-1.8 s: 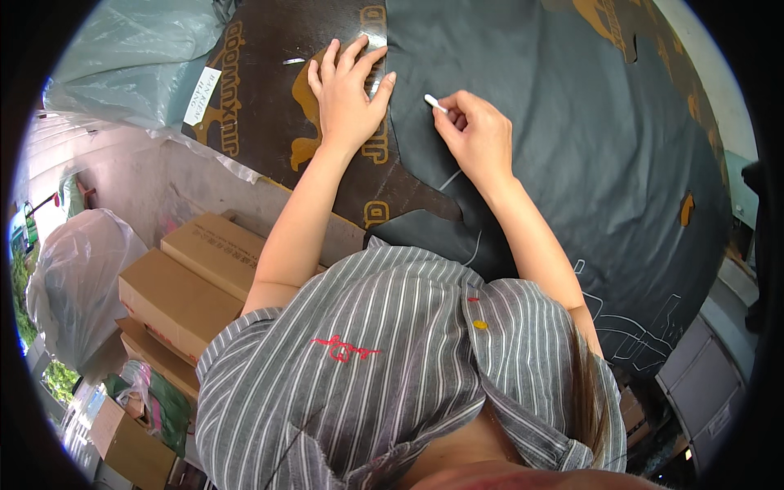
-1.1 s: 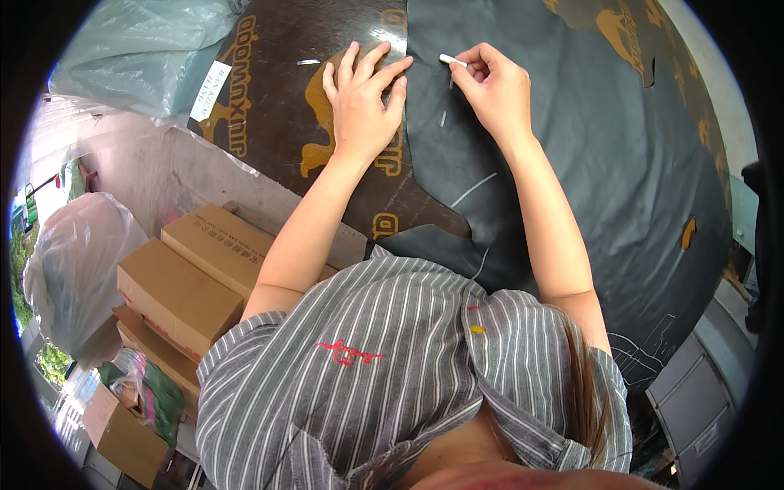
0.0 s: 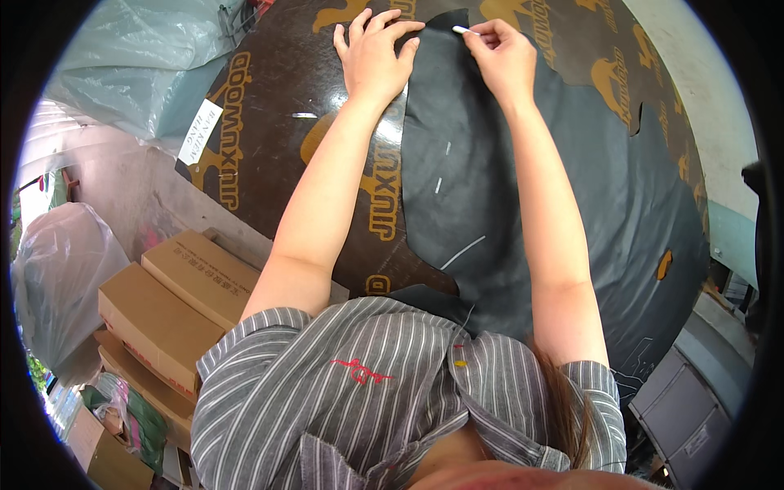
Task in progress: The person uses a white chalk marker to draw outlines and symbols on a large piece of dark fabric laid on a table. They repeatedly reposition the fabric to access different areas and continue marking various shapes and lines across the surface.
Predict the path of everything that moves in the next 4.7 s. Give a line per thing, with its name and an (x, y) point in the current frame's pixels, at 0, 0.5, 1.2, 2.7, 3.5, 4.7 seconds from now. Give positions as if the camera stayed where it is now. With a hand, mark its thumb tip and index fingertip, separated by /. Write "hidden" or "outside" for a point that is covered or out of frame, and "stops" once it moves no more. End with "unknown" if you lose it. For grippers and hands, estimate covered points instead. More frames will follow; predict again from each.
white chalk stick: (463, 31) (473, 90) (499, 144) (515, 84) (577, 125) (574, 172)
right hand: (467, 36)/(473, 33) (477, 97)/(482, 95) (500, 153)/(503, 154) (519, 90)/(521, 90) (584, 131)/(583, 133) (579, 181)/(579, 181)

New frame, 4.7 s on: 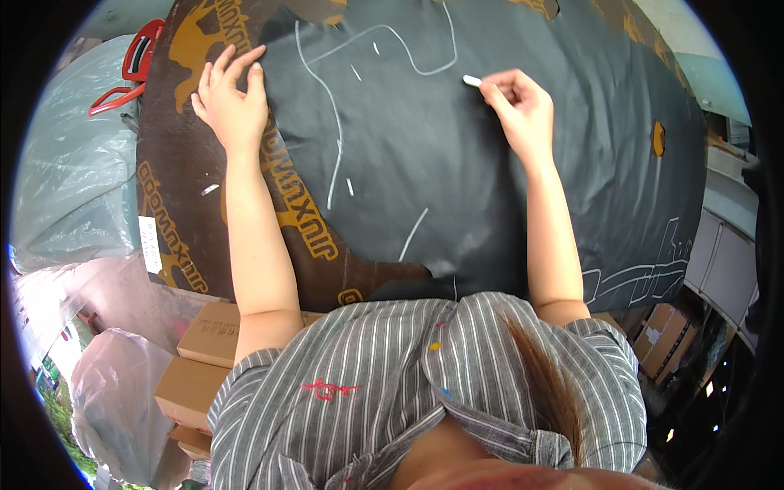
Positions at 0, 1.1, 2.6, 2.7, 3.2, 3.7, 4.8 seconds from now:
white chalk stick: (474, 81) (475, 114) (477, 135) (473, 145) (552, 183) (512, 236) (578, 216)
large dark leather-like fabric: (576, 145) (576, 145) (565, 183) (566, 186) (538, 210) (565, 198) (558, 209)
left hand: (257, 66)/(262, 51) (251, 75)/(252, 57) (256, 51)/(237, 61) (259, 48)/(240, 58) (246, 52)/(228, 64) (245, 52)/(225, 63) (189, 108)/(177, 127)
right hand: (484, 87)/(486, 87) (486, 120)/(486, 121) (483, 146)/(486, 143) (486, 151)/(487, 149) (561, 191)/(558, 190) (521, 239)/(522, 238) (578, 223)/(579, 217)

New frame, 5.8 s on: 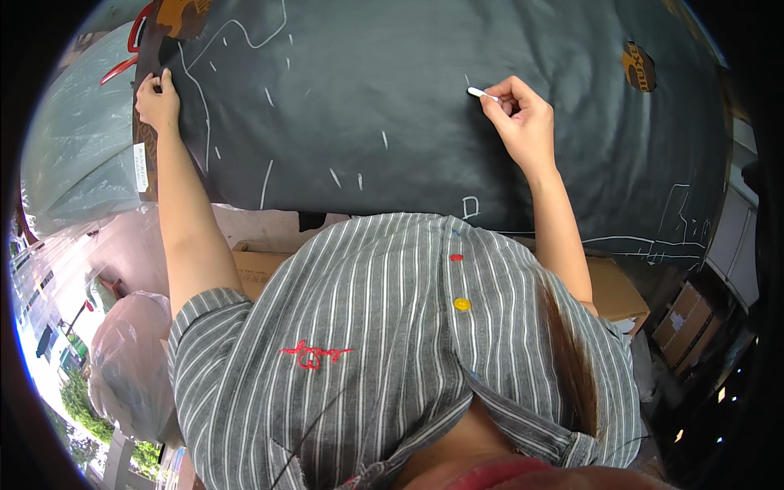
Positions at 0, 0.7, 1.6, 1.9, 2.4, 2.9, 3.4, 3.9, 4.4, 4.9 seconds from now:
white chalk stick: (480, 94) (426, 83) (483, 73) (509, 34) outside outside outside outside outside outside
large dark leather-like fabric: (496, 129) (528, 104) (559, 96) (507, 79) (488, 81) (498, 79) (498, 82) (513, 75) (504, 82) (547, 90)
left hand: (167, 70)/(162, 83) (171, 66)/(166, 76) (167, 74)/(163, 86) (164, 83)/(161, 95) (159, 92)/(158, 107) stops
right hand: (483, 98)/(491, 98) (435, 92)/(442, 89) (494, 77)/(499, 78) (513, 38)/(514, 43) outside outside outside outside outside (468, 5)/(472, 3)

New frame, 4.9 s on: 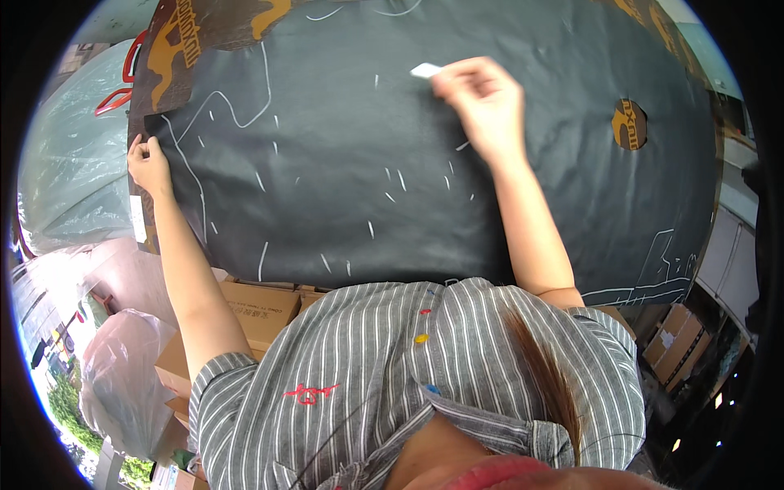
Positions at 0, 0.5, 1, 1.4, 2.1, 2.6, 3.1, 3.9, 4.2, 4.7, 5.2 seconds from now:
white chalk stick: (426, 71) (455, 104) (432, 114) (437, 149) outside (552, 65) (586, 1) (576, 50) (573, 63) (581, 132) (574, 129)
large dark leather-like fabric: (527, 141) (537, 151) (529, 153) (526, 152) (552, 142) (530, 141) (536, 139) (532, 144) (530, 140) (542, 144) (544, 133)
left hand: (151, 138)/(153, 152) (149, 139)/(151, 154) (150, 139)/(152, 152) (150, 137)/(151, 151) (147, 144)/(150, 158) (145, 147)/(148, 159) (146, 144)/(150, 158) (145, 144)/(149, 159) (143, 148)/(145, 158) outside outside
right hand: (445, 79)/(450, 75) (464, 110)/(469, 110) (437, 117)/(446, 120) (438, 150)/(445, 150) outside (559, 72)/(561, 71) (587, 6)/(590, 9) (580, 50)/(583, 53) (583, 68)/(582, 67) (587, 139)/(587, 135) (577, 136)/(579, 128)

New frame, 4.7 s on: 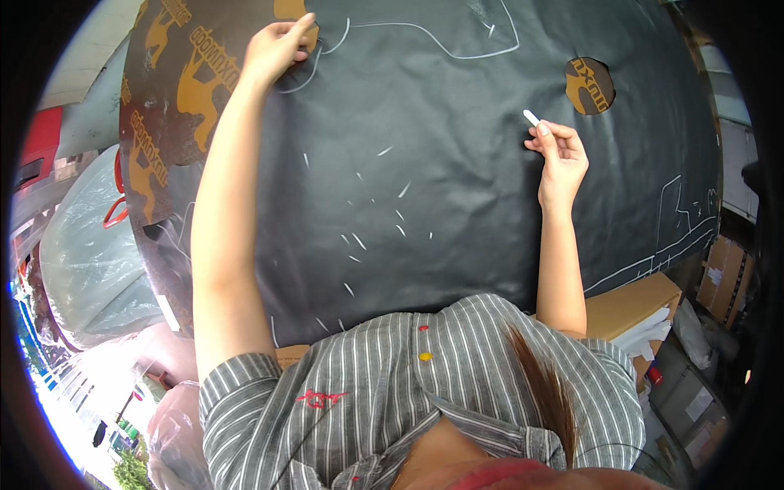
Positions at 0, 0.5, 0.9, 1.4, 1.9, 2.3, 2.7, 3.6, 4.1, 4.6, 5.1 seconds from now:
white chalk stick: (533, 119) (524, 119) (541, 118) (580, 185) (525, 223) (605, 200) (602, 180) (570, 137) (565, 122) (552, 122) (562, 134)
large dark leather-like fabric: (496, 147) (489, 138) (489, 163) (487, 192) (465, 197) (482, 171) (529, 179) (512, 172) (517, 173) (515, 177) (510, 178)
left hand: (313, 20)/(300, 32) outside/(325, 1) (297, 9)/(300, 10) (190, 249)/(176, 242) (197, 269)/(179, 268) (195, 272)/(179, 272) (267, 272)/(242, 268) (285, 287)/(260, 292) stops
right hand: (541, 124)/(541, 119) (529, 125)/(529, 115) (545, 125)/(546, 117) (583, 194)/(581, 192) (533, 227)/(532, 226) (608, 206)/(605, 204) (603, 185)/(606, 186) (578, 140)/(574, 137) (568, 124)/(570, 123) (562, 119)/(560, 117) (569, 140)/(569, 132)

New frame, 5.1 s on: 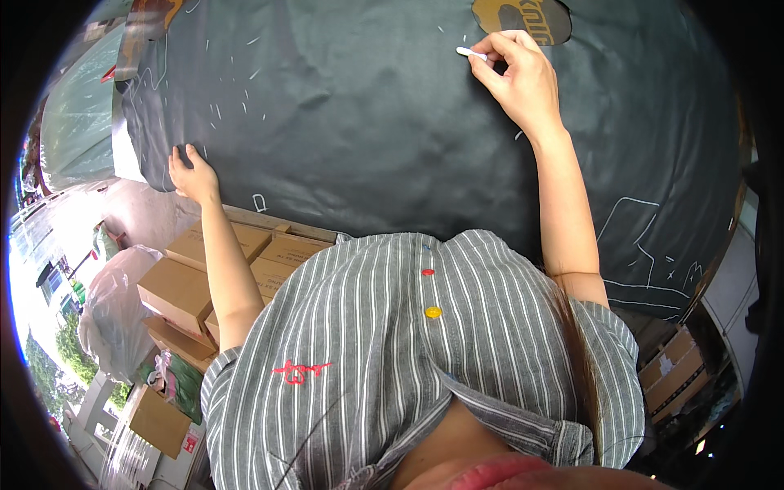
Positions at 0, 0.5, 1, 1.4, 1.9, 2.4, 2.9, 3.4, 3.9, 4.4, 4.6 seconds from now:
white chalk stick: (470, 53) (618, 118) (638, 181) (676, 195) (627, 176) (623, 193) (705, 197) (687, 209) (676, 178) (678, 127) (629, 51)
large dark leather-like fabric: (447, 116) (464, 115) (462, 112) (501, 106) stops
left hand: (188, 144)/(175, 146) (187, 142)/(173, 144) (187, 132)/(173, 135) (241, 86)/(229, 75) (352, 42)/(310, 32) unknown
right hand: (477, 61)/(483, 55) (623, 129)/(620, 125) (642, 193)/(644, 188) (677, 200)/(678, 195) (637, 181)/(630, 176) (628, 194)/(630, 193) (704, 204)/(703, 202) (688, 212)/(688, 208) (678, 181)/(680, 181) (678, 130)/(678, 125) (633, 61)/(629, 52)

